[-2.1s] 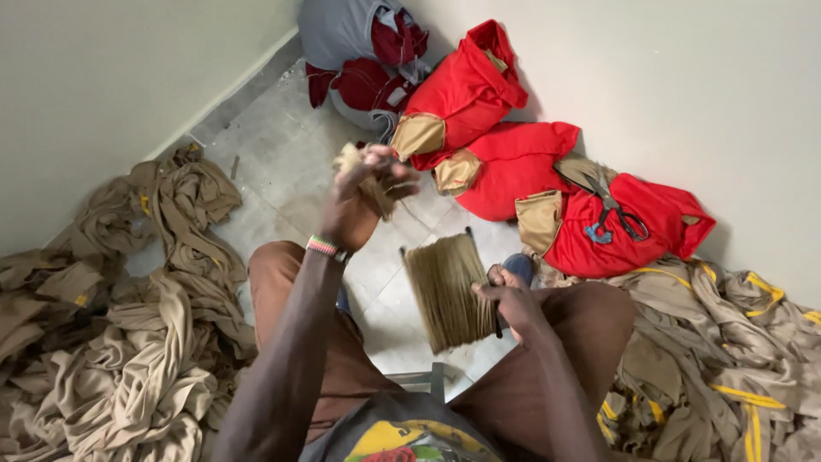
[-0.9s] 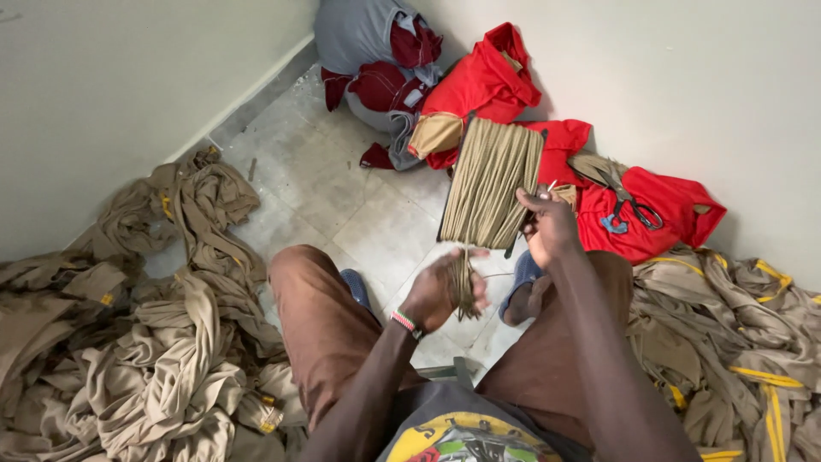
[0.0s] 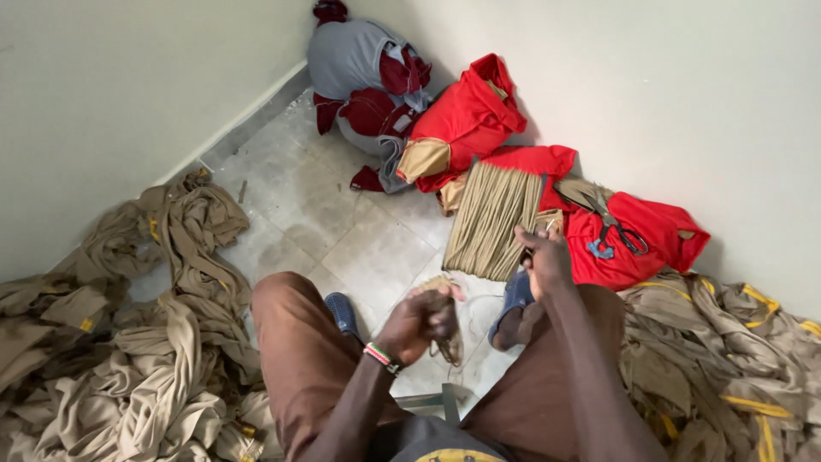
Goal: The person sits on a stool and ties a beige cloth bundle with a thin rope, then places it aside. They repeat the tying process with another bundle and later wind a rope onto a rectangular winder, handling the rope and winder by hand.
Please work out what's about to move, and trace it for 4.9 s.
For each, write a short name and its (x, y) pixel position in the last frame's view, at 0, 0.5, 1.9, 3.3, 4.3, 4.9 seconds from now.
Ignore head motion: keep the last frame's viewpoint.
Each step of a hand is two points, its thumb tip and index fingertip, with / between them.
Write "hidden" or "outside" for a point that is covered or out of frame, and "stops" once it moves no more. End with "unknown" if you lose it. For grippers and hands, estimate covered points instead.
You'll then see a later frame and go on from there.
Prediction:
rectangular winder wound with beige rope: (494, 219) (473, 320) (455, 300) (463, 308) (463, 252) (470, 293)
loose length of thin beige rope: (445, 314) (365, 212) (361, 275) (379, 280) (360, 278) (351, 280)
left hand: (446, 290)/(457, 298) (381, 214)/(376, 219) (420, 228)/(439, 223) (362, 188)/(388, 194) (406, 264)/(412, 268) (420, 251)/(424, 289)
right hand: (515, 227)/(544, 236) (502, 312)/(531, 310) (475, 289)/(509, 286) (489, 300)/(503, 296) (493, 251)/(521, 259) (488, 288)/(511, 289)

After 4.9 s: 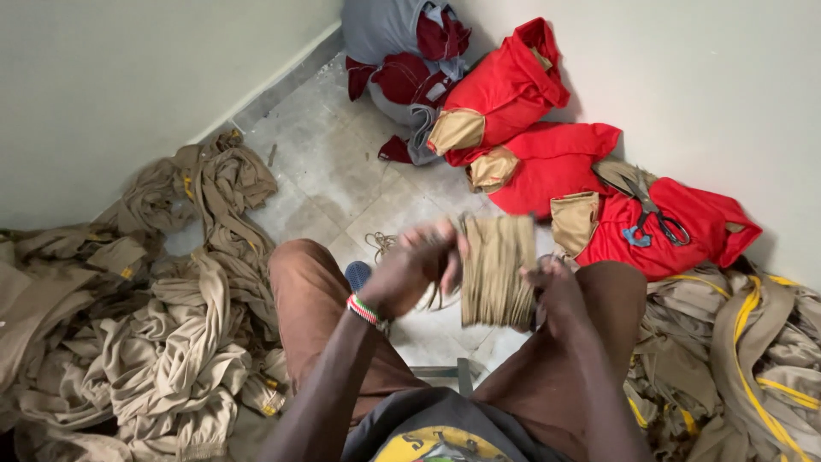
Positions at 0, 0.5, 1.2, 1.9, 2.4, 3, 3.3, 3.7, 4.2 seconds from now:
rectangular winder wound with beige rope: (498, 271) (504, 218) (524, 215) (487, 277) (511, 249) (524, 236) (473, 295) (527, 208) (486, 294)
loose length of thin beige rope: (384, 248) (399, 257) (400, 259) (416, 294) (409, 268) (399, 261) (412, 292) (407, 261) (416, 297)
thin metal threading needle: (563, 218) (566, 212) hidden hidden (569, 260) hidden hidden hidden hidden
left hand: (456, 223)/(457, 263) (475, 248)/(495, 256) (478, 293)/(459, 252) (468, 187)/(484, 191) (434, 263)/(446, 275) (457, 263)/(468, 282) (442, 189)/(456, 176) (462, 279)/(477, 293) (459, 196)/(469, 207)
right hand: (517, 267)/(542, 270) (532, 215)/(561, 223) (550, 224)/(568, 235) (517, 275)/(548, 276) (532, 250)/(560, 263) (541, 248)/(568, 261) (505, 292)/(535, 293) (551, 220)/(578, 232) (509, 270)/(538, 275)

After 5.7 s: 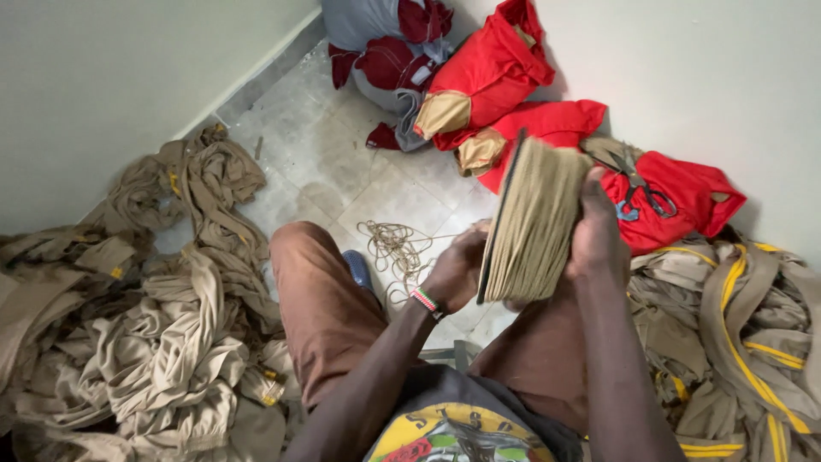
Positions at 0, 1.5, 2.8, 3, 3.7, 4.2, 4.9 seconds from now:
rectangular winder wound with beige rope: (534, 221) (479, 309) (436, 267) (423, 239) (448, 277) (421, 249) (429, 276)
loose length of thin beige rope: (396, 253) (406, 259) (385, 239) (415, 302) (385, 245) (405, 306) (382, 241)
left hand: (489, 230)/(499, 228) (438, 43)/(447, 71) (427, 257)/(430, 248) (413, 236)/(411, 228) (431, 269)/(438, 265) (408, 245)/(415, 241) (412, 273)/(421, 267)
right hand: (593, 164)/(561, 172) (519, 242)/(503, 259) (466, 246)/(464, 256) (446, 270)/(452, 291) (472, 271)/(463, 272) (465, 255)/(433, 287) (495, 213)/(490, 213)

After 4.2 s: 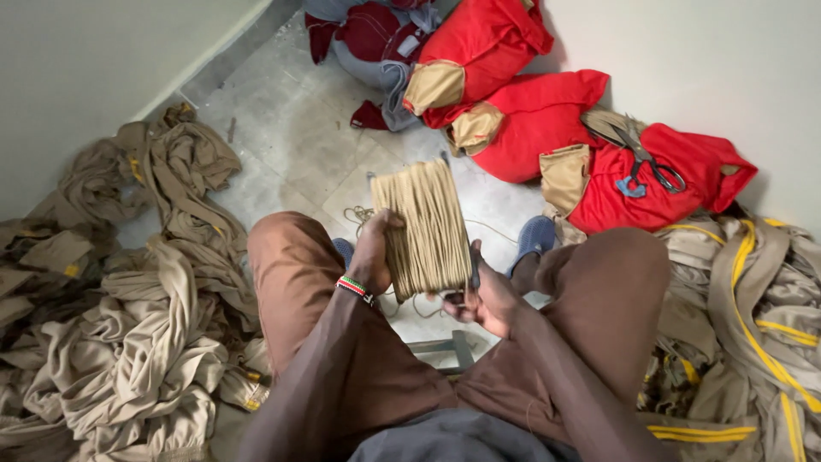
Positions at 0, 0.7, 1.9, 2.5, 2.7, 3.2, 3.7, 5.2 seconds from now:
rectangular winder wound with beige rope: (421, 228) (430, 260) (400, 213) (485, 238) (468, 217) (426, 202) (461, 183) (467, 169)
loose length of thin beige rope: (404, 295) (375, 220) (438, 278) (437, 274) (437, 274) (438, 272) (396, 263) (396, 263)
left hand: (404, 225)/(412, 221) (411, 256)/(420, 250) (396, 205)/(386, 206) (465, 268)/(463, 235) (441, 256)/(424, 199) (434, 201)/(421, 214) (455, 195)/(434, 195) (458, 180)/(445, 177)
right hand: (473, 232)/(436, 272) (504, 185)/(498, 186) (493, 238)/(496, 228) (510, 208)/(496, 232) (501, 220)/(498, 228) (491, 232)/(499, 233) (475, 160)/(495, 148) (512, 113)/(518, 119)

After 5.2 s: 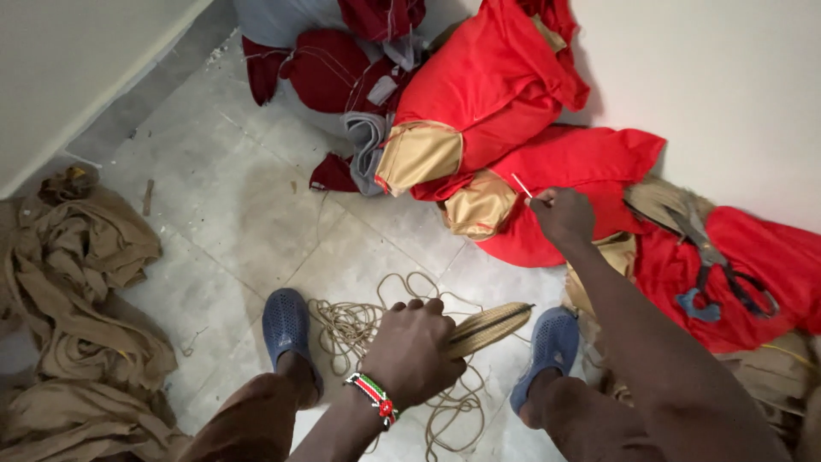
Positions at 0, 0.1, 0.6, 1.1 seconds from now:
rectangular winder wound with beige rope: (472, 335) (472, 336) (472, 343) (448, 256)
thin metal threading needle: (523, 187) (518, 187) (547, 181) (546, 176)
left hand: (458, 359)/(437, 345) (458, 362)/(438, 349) (455, 367)/(437, 357) (456, 291)/(443, 280)
right hand: (530, 198)/(536, 203) (525, 199)/(530, 201) (573, 167)/(568, 172) (548, 205)/(554, 192)

